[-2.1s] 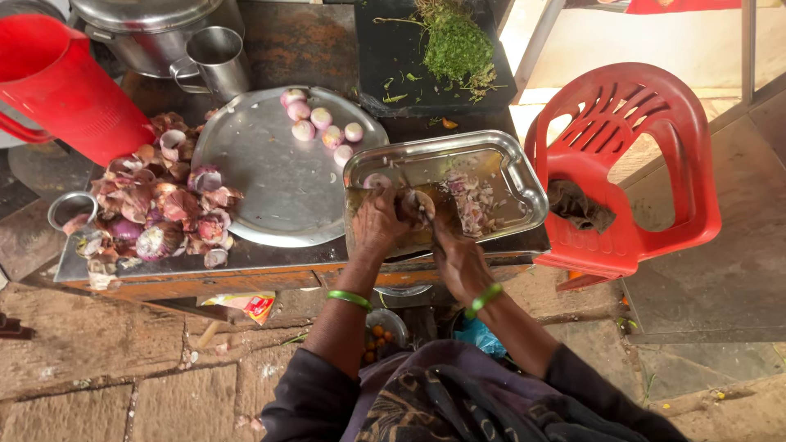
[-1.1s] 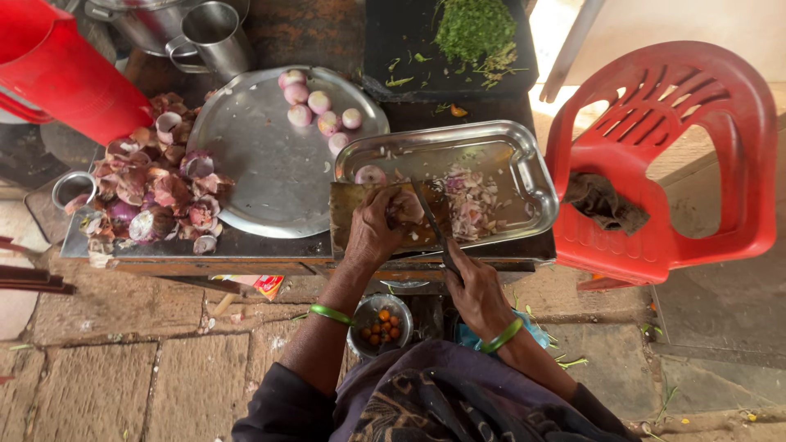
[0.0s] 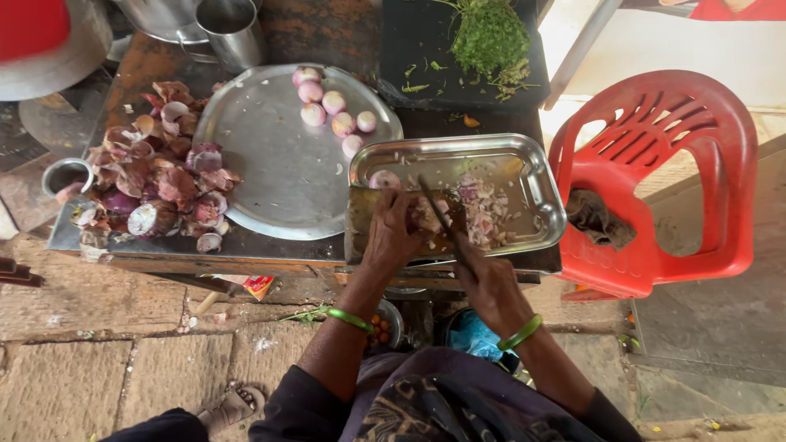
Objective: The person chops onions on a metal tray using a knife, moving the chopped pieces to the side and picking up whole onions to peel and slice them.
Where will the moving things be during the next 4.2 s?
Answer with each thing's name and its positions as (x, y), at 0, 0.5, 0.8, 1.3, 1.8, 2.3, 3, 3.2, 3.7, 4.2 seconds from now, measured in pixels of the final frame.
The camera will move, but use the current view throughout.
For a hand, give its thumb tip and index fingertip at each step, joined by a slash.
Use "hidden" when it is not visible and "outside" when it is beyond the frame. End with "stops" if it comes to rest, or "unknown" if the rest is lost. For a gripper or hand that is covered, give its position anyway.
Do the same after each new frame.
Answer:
kitchen knife with dark handle: (447, 227) (427, 223) (427, 229) (439, 227) (424, 221) (431, 226) (434, 234) (431, 230) (437, 227) (506, 220)
peeled red onion: (421, 214) (419, 218) (420, 218) (419, 217) (416, 221) (422, 218) (429, 226) (425, 224) (422, 223) (437, 223)
left hand: (426, 232)/(413, 202) (418, 230)/(410, 203) (415, 227)/(406, 194) (419, 230)/(412, 206) (421, 226)/(412, 213) (421, 222)/(415, 213) (423, 234)/(419, 212) (422, 233)/(419, 216) (425, 232)/(419, 217) (458, 253)/(420, 192)
right hand: (448, 262)/(448, 229) (444, 264)/(440, 230) (437, 263)/(440, 227) (451, 271)/(452, 240) (445, 268)/(444, 232) (443, 264)/(440, 230) (440, 270)/(443, 234) (439, 273)/(442, 236) (447, 268)/(453, 228) (496, 263)/(506, 229)

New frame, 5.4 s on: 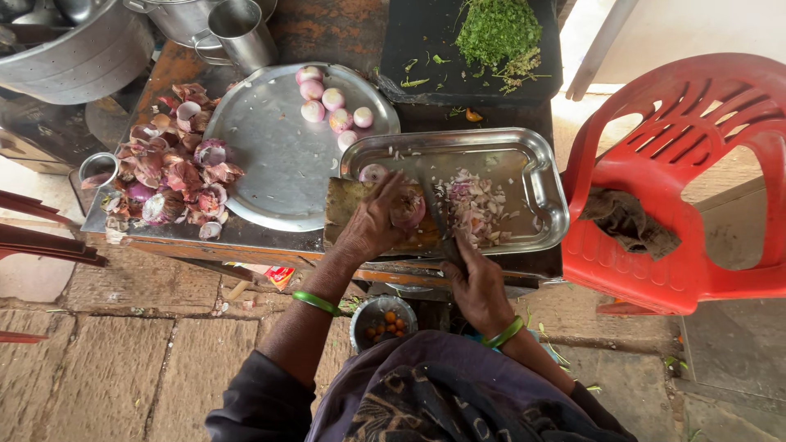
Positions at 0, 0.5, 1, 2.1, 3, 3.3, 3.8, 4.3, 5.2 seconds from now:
kitchen knife with dark handle: (441, 221) (418, 214) (413, 211) (425, 220) (422, 215) (423, 206) (410, 203) (421, 222) (447, 220)
left hand: (408, 235)/(401, 176) (406, 220)/(396, 180) (405, 218)/(394, 183) (403, 222)/(394, 180) (408, 223)/(394, 186) (406, 226)/(392, 184) (405, 220)/(393, 184) (413, 231)/(390, 181) (397, 232)/(409, 187)
right hand: (444, 264)/(458, 224) (427, 259)/(433, 223) (421, 238)/(423, 205) (430, 248)/(432, 217) (432, 252)/(432, 218) (432, 252)/(435, 216) (421, 236)/(418, 196) (430, 254)/(428, 221) (451, 266)/(462, 225)

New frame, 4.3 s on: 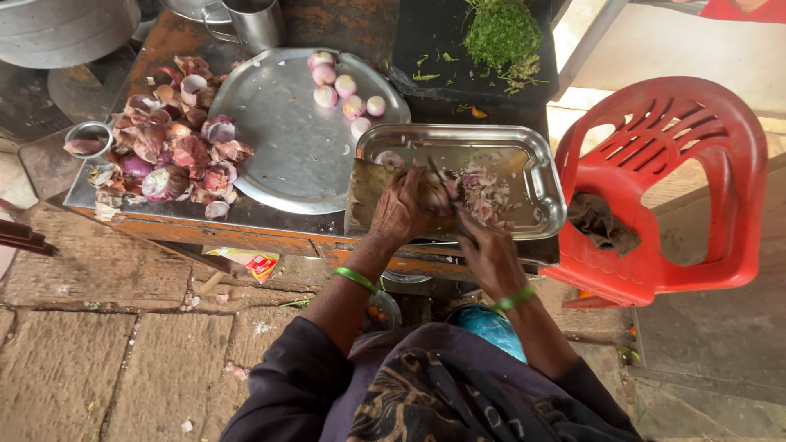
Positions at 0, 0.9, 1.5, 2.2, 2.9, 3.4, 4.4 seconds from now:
kitchen knife with dark handle: (453, 206) (479, 205) (448, 207) (448, 202) (440, 200) (450, 203) (482, 179)
left hand: (441, 217)/(421, 167) (426, 217)/(438, 174) (427, 208)/(433, 175) (428, 204)/(429, 177) (430, 204)/(431, 175) (435, 211)/(430, 177) (436, 210)/(423, 172)
right hand: (461, 237)/(461, 205) (483, 248)/(495, 209) (452, 236)/(459, 203) (457, 242)/(464, 208) (448, 229)/(448, 195) (455, 245)/(459, 207) (472, 235)/(489, 200)

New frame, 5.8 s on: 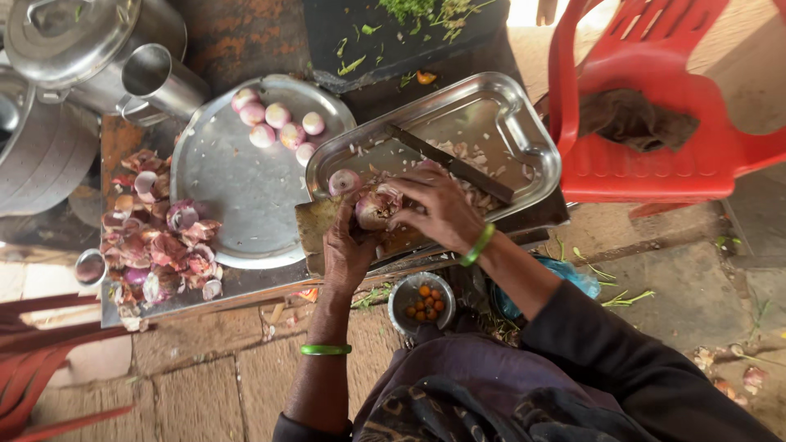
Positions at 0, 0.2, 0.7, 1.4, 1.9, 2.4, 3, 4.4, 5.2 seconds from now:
kitchen knife with dark handle: (452, 165) (452, 165) (452, 165) (452, 165) (452, 165) (439, 168) (453, 162) (403, 220) (413, 225)
peeled red onion: (375, 210) (373, 216) (373, 215) (374, 220) (375, 223) (389, 223) (372, 222) (385, 215) (382, 211)
left hand: (387, 231)/(363, 189) (386, 234)/(365, 194) (385, 235)/(366, 196) (387, 242)/(371, 201) (387, 242)/(369, 204) (404, 242)/(380, 188) (396, 236)/(356, 191) (396, 226)/(377, 198) (390, 226)/(373, 196)
right hand: (402, 214)/(396, 184) (389, 220)/(379, 194) (395, 218)/(384, 195) (396, 222)/(383, 200) (403, 221)/(383, 191) (473, 205)/(469, 182) (470, 220)/(465, 210) (424, 277)/(420, 235) (438, 287)/(432, 244)

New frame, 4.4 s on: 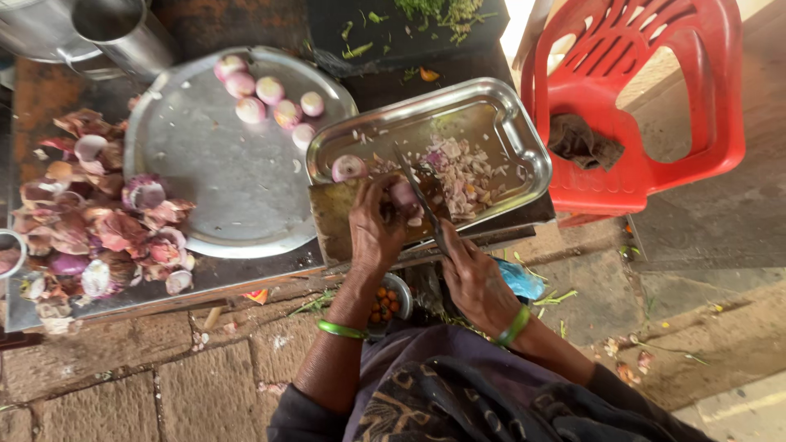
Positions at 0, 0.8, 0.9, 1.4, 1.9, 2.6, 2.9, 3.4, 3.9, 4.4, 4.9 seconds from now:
kitchen knife with dark handle: (421, 199) (422, 207) (427, 201) (441, 207) (423, 195) (423, 205) (420, 199) (448, 194) (432, 188) (425, 191) (438, 197)
right hand: (444, 257)/(445, 213) (448, 268)/(445, 225) (460, 249)/(448, 210) (458, 259)/(463, 210) (448, 253)/(450, 207) (447, 256)/(440, 212) (459, 250)/(445, 208) (469, 242)/(471, 201) (452, 231)/(447, 197) stops

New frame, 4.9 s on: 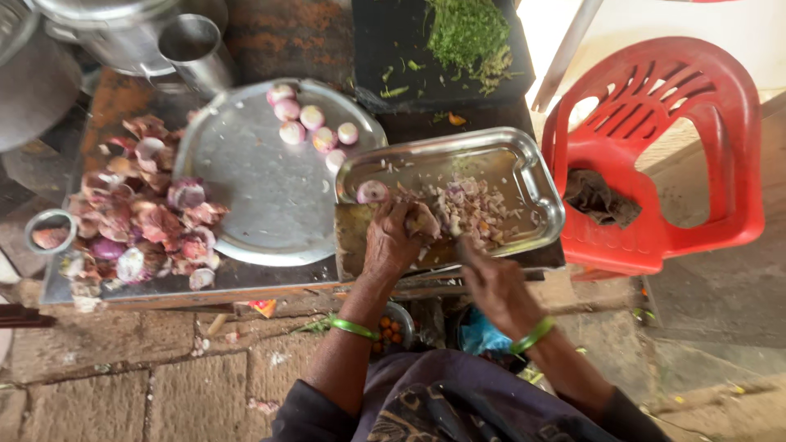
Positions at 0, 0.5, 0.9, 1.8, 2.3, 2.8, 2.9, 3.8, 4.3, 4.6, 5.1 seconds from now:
kitchen knife with dark handle: (451, 231) (432, 221) (436, 222) (425, 231) (478, 211) (455, 232) (448, 230) (433, 226) (442, 224) (443, 221) (431, 222)
left hand: (426, 235)/(413, 207) (425, 236)/(411, 212) (427, 235)/(411, 212) (420, 233)/(407, 211) (434, 245)/(403, 191) (422, 241)/(423, 198) (424, 241)/(407, 195) (422, 238)/(411, 200) (422, 237)/(414, 199) (422, 236)/(410, 203) (416, 237)/(410, 212)
right hand: (461, 264)/(458, 233) (457, 268)/(450, 235) (456, 265)/(453, 233) (447, 273)/(442, 236) (487, 268)/(497, 227) (472, 278)/(474, 239) (468, 279)/(469, 240) (454, 266)/(452, 232) stops

